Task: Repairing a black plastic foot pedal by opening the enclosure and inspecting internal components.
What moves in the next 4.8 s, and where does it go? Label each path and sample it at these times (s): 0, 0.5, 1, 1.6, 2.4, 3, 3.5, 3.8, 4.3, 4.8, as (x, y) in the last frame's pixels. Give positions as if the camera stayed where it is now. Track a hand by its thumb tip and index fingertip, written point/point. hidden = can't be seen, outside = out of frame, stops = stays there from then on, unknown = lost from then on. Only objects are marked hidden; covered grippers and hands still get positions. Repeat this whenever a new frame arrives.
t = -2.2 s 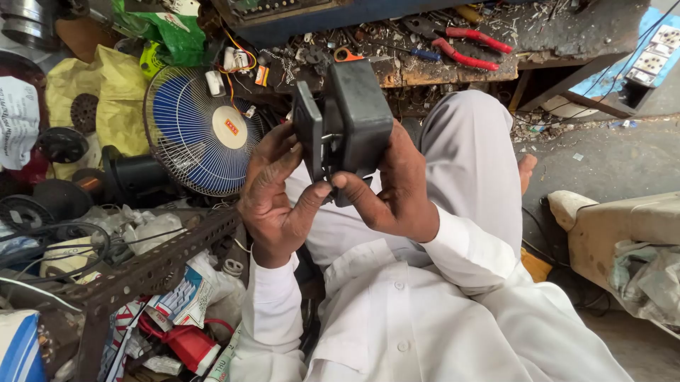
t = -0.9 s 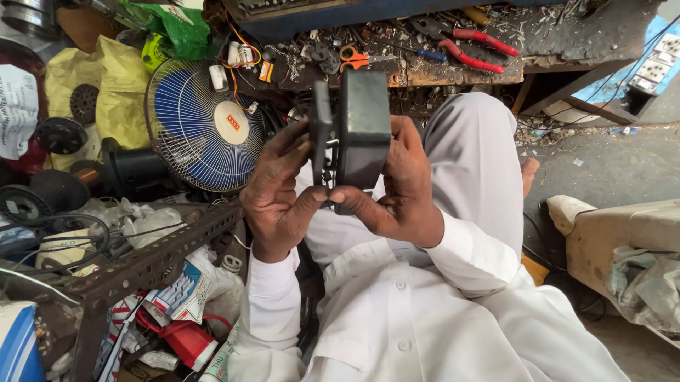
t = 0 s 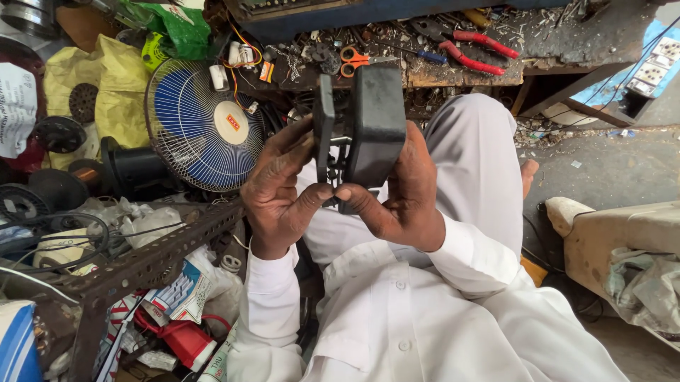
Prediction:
black plastic foot pedal: (361, 129) (363, 131) (362, 124) (369, 128) (362, 119) (350, 129) (325, 146) (317, 151) (317, 145) (337, 157)
left hand: (331, 190)/(311, 141) (335, 191)/(319, 141) (333, 184)/(310, 135) (349, 191)/(320, 140) (333, 197)/(293, 149) (335, 192)/(298, 149) (362, 210)/(281, 128) (324, 179)/(270, 132) (331, 187)/(296, 141) (331, 193)/(299, 141)
right hand: (340, 190)/(358, 132) (339, 192)/(358, 131) (347, 187)/(363, 128) (363, 177)/(403, 113) (363, 174)/(409, 113) (342, 184)/(352, 149) (355, 204)/(328, 153) (335, 196)/(322, 156) (335, 180)/(320, 159) (330, 178)/(333, 111)

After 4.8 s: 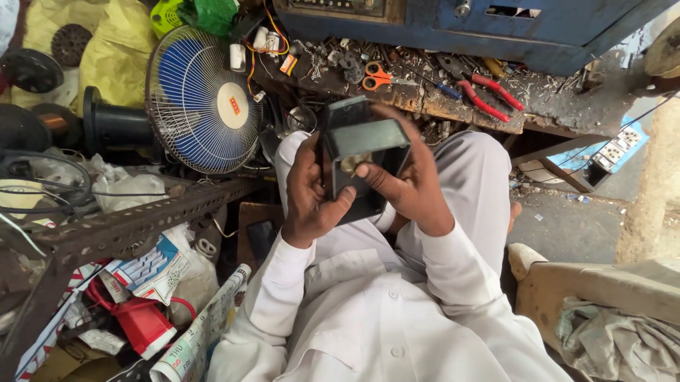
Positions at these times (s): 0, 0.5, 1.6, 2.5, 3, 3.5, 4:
black plastic foot pedal: (364, 154) (369, 173) (381, 241) (379, 209) (376, 219) (379, 234) (378, 233)
left hand: (345, 189)/(327, 130) (364, 200)/(334, 126) (372, 247)/(356, 194) (368, 224)/(347, 164) (367, 229)/(348, 172) (360, 234)/(353, 187) (365, 238)/(355, 190)
right hand: (358, 171)/(374, 109) (382, 204)/(394, 123) (374, 238)/(405, 193) (376, 224)/(388, 159) (373, 225)/(386, 164) (376, 240)/(396, 182) (378, 234)/(393, 192)

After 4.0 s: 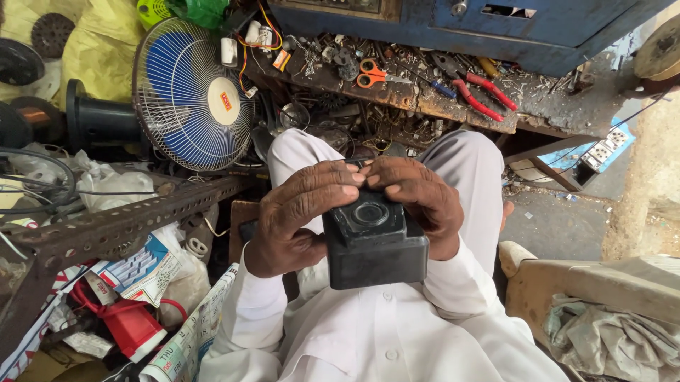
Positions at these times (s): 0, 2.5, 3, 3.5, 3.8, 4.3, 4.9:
black plastic foot pedal: (375, 236) (430, 120) (430, 122) (411, 158) (403, 170) (396, 154) (434, 223)
right hand: (375, 236)/(391, 194) (421, 141)/(432, 129) (415, 134)/(440, 110) (415, 163)/(424, 126) (406, 176)/(419, 138) (429, 194)/(458, 107) (436, 215)/(471, 133)

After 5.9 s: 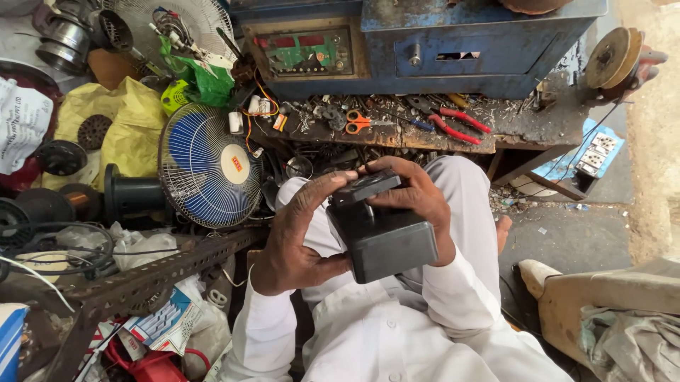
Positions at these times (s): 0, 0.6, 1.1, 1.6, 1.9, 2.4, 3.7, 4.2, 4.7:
black plastic foot pedal: (380, 228) (381, 234) (349, 232) (358, 226) (354, 227) (343, 231) (359, 218) (355, 213) (355, 210)
left hand: (368, 259)/(342, 181) (371, 261)/(354, 192) (365, 232)/(340, 187) (378, 238)/(339, 176) (368, 227)/(336, 174) (362, 227)/(333, 186) (389, 244)/(354, 188) (378, 244)/(346, 183) (374, 253)/(348, 180)
right hand: (371, 222)/(372, 200) (422, 217)/(396, 181) (361, 241)/(368, 184) (374, 244)/(379, 174) (365, 247)/(375, 172) (361, 243)/(367, 182) (359, 250)/(361, 179) (346, 245)/(359, 174) (356, 225)/(363, 169)

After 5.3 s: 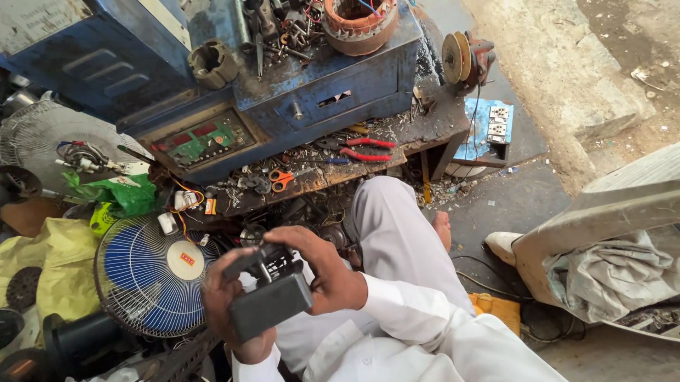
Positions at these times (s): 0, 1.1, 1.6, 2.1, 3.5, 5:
black plastic foot pedal: (267, 293) (279, 241) (270, 242) (275, 236) (354, 206) (368, 309)
left hand: (236, 286)/(233, 256) (279, 266)/(274, 260) (275, 256)/(263, 248) (288, 253)/(279, 246) (281, 310)/(230, 267) (354, 319)/(323, 280)
right hand: (288, 296)/(273, 234) (278, 267)/(290, 206) (274, 269)/(282, 206) (282, 263)/(293, 203) (353, 196)/(322, 178) (390, 332)/(356, 249)

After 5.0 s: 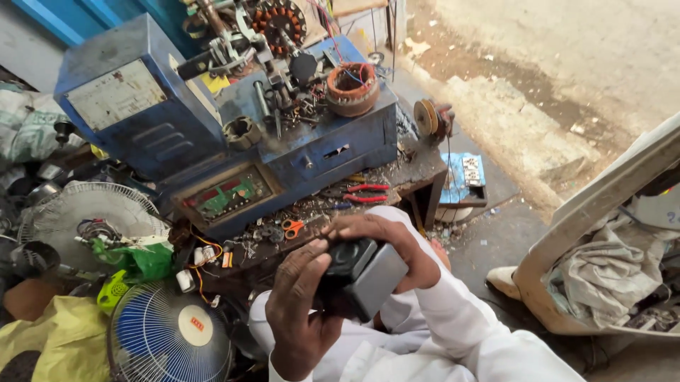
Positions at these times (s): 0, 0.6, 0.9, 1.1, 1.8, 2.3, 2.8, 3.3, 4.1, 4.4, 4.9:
black plastic foot pedal: (359, 276) (309, 313) (328, 266) (344, 226) (343, 274) (328, 235) (295, 206) (314, 191) (314, 205) (318, 203) (321, 201)
left hand: (349, 291)/(322, 252) (303, 303)/(263, 276) unknown
right hand: (379, 294)/(344, 229) (340, 304)/(300, 242) (334, 257)/(342, 198) (339, 236)/(368, 172) (347, 260)/(351, 213) (340, 233)/(345, 220) (392, 201)/(357, 205) (378, 210)/(337, 183) (370, 180)/(340, 184) (371, 184)/(332, 181) (381, 191)/(351, 195)

